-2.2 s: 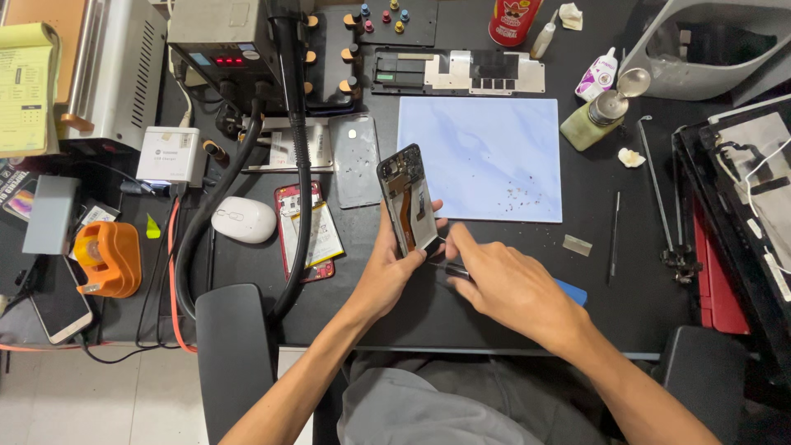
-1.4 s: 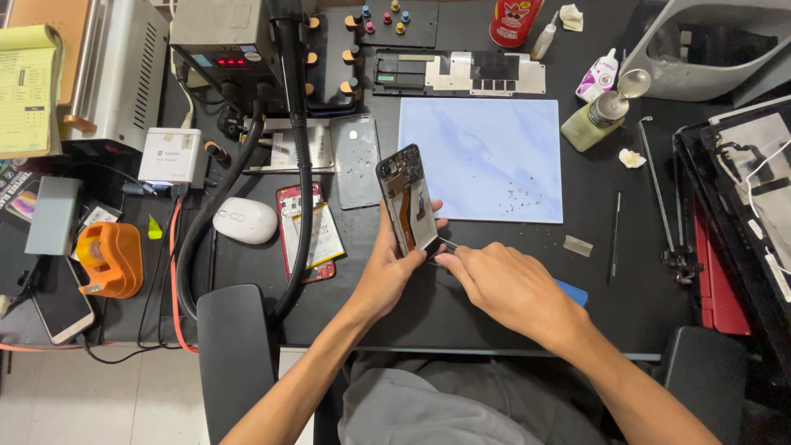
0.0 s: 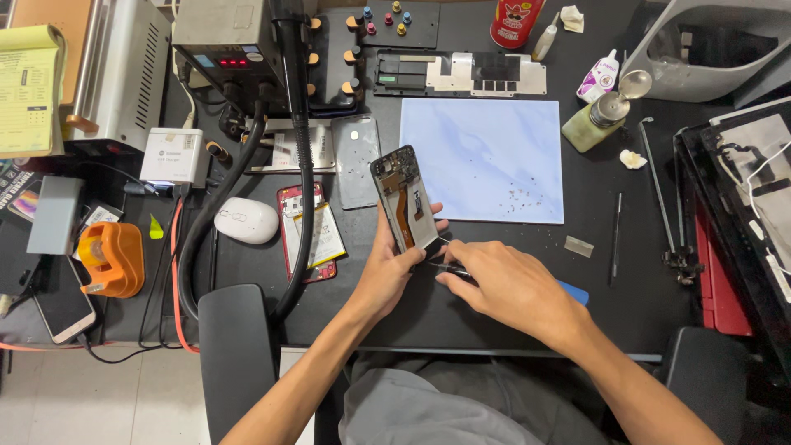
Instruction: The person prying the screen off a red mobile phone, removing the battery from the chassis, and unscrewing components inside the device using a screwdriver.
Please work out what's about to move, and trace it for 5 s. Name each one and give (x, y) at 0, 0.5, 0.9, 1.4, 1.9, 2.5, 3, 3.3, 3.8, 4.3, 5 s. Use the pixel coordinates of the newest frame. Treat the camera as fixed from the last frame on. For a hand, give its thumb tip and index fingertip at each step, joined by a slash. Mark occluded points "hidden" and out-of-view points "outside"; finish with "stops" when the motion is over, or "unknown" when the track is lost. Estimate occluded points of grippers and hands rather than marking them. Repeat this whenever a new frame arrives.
opened phone chassis with orange flex cable: (405, 204) (405, 205) (393, 203) (272, 181) (213, 177) (287, 174) (421, 224) (435, 234) (444, 237) (443, 239) (434, 234)
small black precision screwdriver: (459, 271) (459, 269) (458, 269) (416, 266) (361, 220) (424, 264) (479, 303) (477, 300) stops
small black speaker module: hidden hidden hidden hidden hidden hidden (432, 278) (443, 286) (443, 292) (441, 293) (438, 286)
left hand: (422, 255)/(398, 184) (420, 255)/(401, 186) (411, 247)/(388, 186) (314, 204)/(256, 172) (262, 199)/(191, 175) (314, 200)/(289, 163) (419, 228)/(428, 204) (430, 232)/(443, 214) (432, 234)/(450, 223) (428, 230)/(450, 225) (419, 226)/(440, 218)
right hand: (443, 280)/(451, 261) (444, 281)/(448, 257) (451, 278)/(464, 265) (410, 271)/(419, 264) (358, 224)/(373, 220) (359, 214)/(370, 198) (446, 305)/(457, 281) (448, 298)/(458, 271) (446, 301)/(460, 279) stops

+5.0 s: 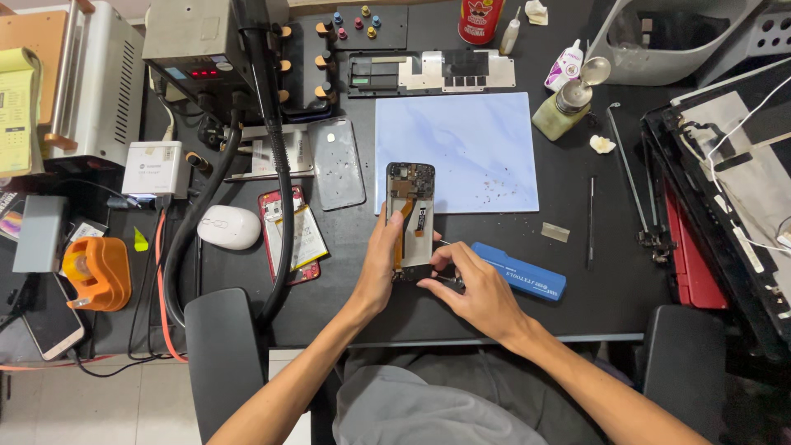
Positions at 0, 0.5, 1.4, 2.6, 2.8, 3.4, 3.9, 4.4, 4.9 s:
opened phone chassis with orange flex cable: (410, 221) (411, 223) (412, 224) (437, 244) (433, 242) (447, 246) (444, 242) (433, 233) (419, 227)
small black precision screwdriver: (454, 282) (454, 280) hidden hidden hidden hidden hidden hidden (462, 301)
small black speaker module: (418, 272) (417, 272) (414, 277) hidden hidden hidden hidden hidden (428, 290)
left hand: (394, 214)/(417, 206) (397, 214)/(417, 206) (385, 212)/(427, 222) (418, 240)/(441, 222) (413, 237)/(436, 217) (432, 247)/(452, 224) (425, 243)/(445, 219) (410, 233)/(430, 208) (394, 222)/(422, 202)
right hand: (424, 286)/(438, 264) (425, 285)/(437, 264) (428, 296)/(408, 276) (420, 314)/(412, 298) (417, 314)/(408, 294) (421, 313)/(419, 304) (417, 311)/(420, 302) (416, 304)/(423, 277) (423, 302)/(431, 276)

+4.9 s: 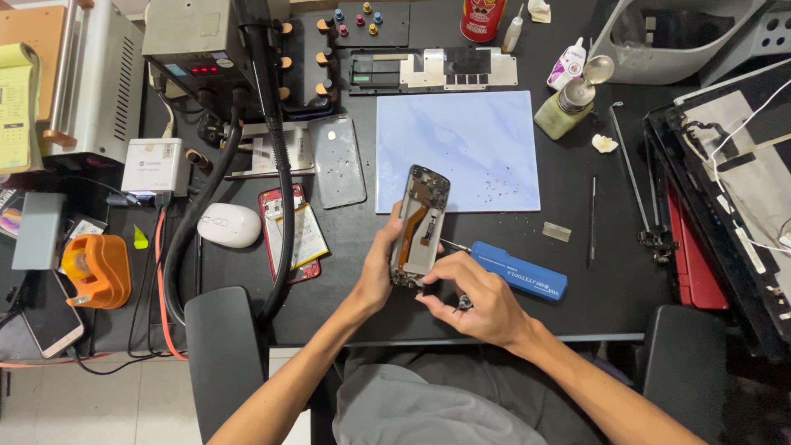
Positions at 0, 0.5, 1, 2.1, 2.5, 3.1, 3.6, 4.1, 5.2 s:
opened phone chassis with orange flex cable: (420, 226) (368, 198) (291, 176) (241, 178) (344, 199) (407, 222) (406, 217) (422, 228) (426, 236)
small black precision screwdriver: (463, 300) (458, 296) hidden (346, 247) (456, 222) (610, 186) (607, 186) (611, 197) (611, 197)
small black speaker module: (429, 289) (431, 279) (424, 278) (327, 252) (294, 243) stops
small charging circuit board: (407, 279) (362, 250) (297, 229) (258, 233) (346, 257) (403, 276) (407, 271) (424, 282) (424, 289)
left hand: (396, 221)/(423, 201) (335, 194)/(383, 188) (252, 181)/(302, 164) (202, 184)/(264, 164) (304, 192)/(362, 180) (368, 204)/(424, 201) (368, 205)/(423, 200) (392, 218)/(436, 215) (402, 227)/(417, 202)
right hand: (424, 301)/(432, 275) (426, 289)/(430, 271) (424, 292)/(422, 271) (334, 249)/(335, 235) (522, 205)/(507, 193) (603, 188)/(613, 159) (598, 192)/(619, 156) (432, 298)/(435, 270) (436, 290)/(435, 276)

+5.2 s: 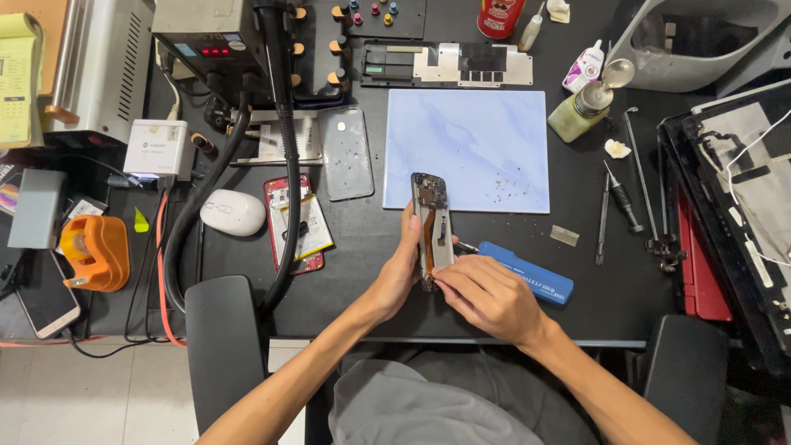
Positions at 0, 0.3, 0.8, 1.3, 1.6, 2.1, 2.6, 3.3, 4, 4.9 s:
left hand: (410, 220)/(424, 195) (412, 219)/(422, 192) (411, 219)/(421, 192) (414, 219)/(421, 191) (414, 220)/(422, 193) (414, 219)/(424, 192) (394, 210)/(429, 198) (401, 207)/(424, 194) (441, 242)/(442, 221) (440, 241)/(440, 227)
right hand: (441, 285)/(441, 271) (440, 288)/(440, 272) (439, 288)/(439, 272) (437, 291)/(437, 273) (437, 293)/(437, 273) (439, 291)/(439, 273) (431, 292)/(436, 269) (443, 287)/(449, 279) (459, 274)/(464, 267) (460, 268)/(464, 263)

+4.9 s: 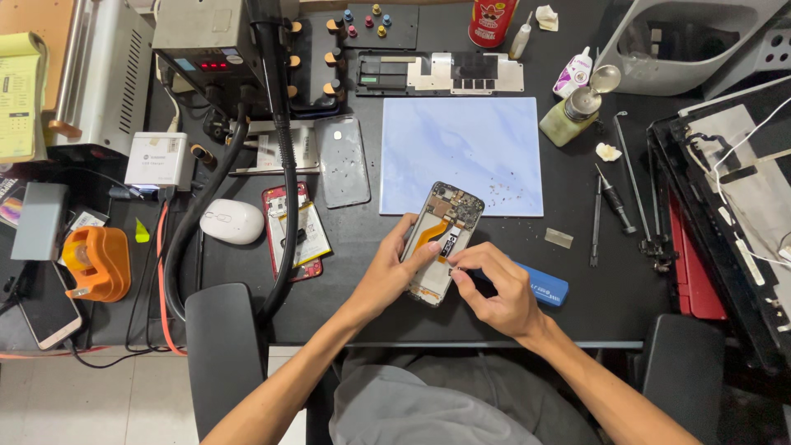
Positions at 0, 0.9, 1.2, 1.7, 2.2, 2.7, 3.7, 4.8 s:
left hand: (437, 245)/(437, 232) (437, 244)/(436, 224) (438, 244)/(436, 221) (438, 243)/(437, 223) (439, 243)/(436, 223) (437, 243)/(436, 228) (426, 234)/(434, 234) (418, 226)/(431, 227)
right hand: (457, 271)/(460, 266) (459, 270)/(460, 265) (459, 270)/(462, 265) (457, 270)/(461, 265) (457, 271)/(461, 265) (456, 272)/(459, 267) (452, 271)/(456, 263) (479, 246)/(470, 251)

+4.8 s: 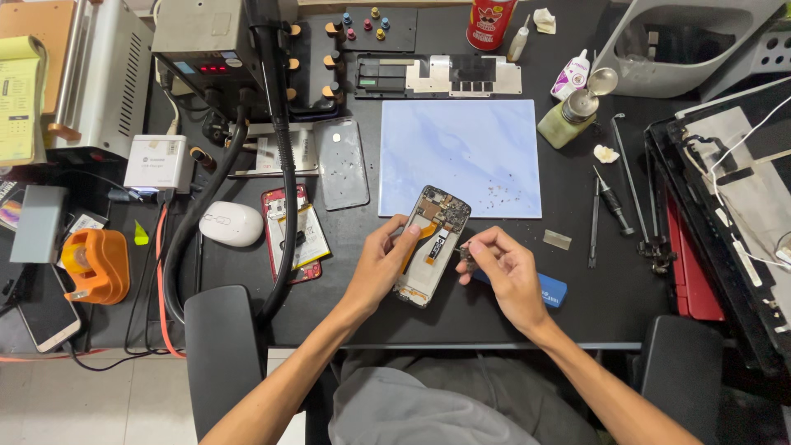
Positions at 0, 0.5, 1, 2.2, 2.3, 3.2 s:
opened phone chassis with orange flex cable: (428, 245) (438, 231) (538, 223) (329, 207) (319, 205) (286, 241)
small charging circuit board: (467, 257) (474, 250) (546, 219) (322, 210) (311, 210) hidden
left hand: (416, 227)/(428, 228) (428, 248)/(425, 221) (448, 273)/(464, 241) (271, 188)/(260, 163) (273, 192)/(257, 158) (268, 191)/(243, 155)
right hand: (476, 247)/(468, 252) (482, 250)/(473, 255) (553, 218)/(548, 229) (326, 198)/(334, 201) (317, 199)/(324, 203) (282, 228)/(282, 210)

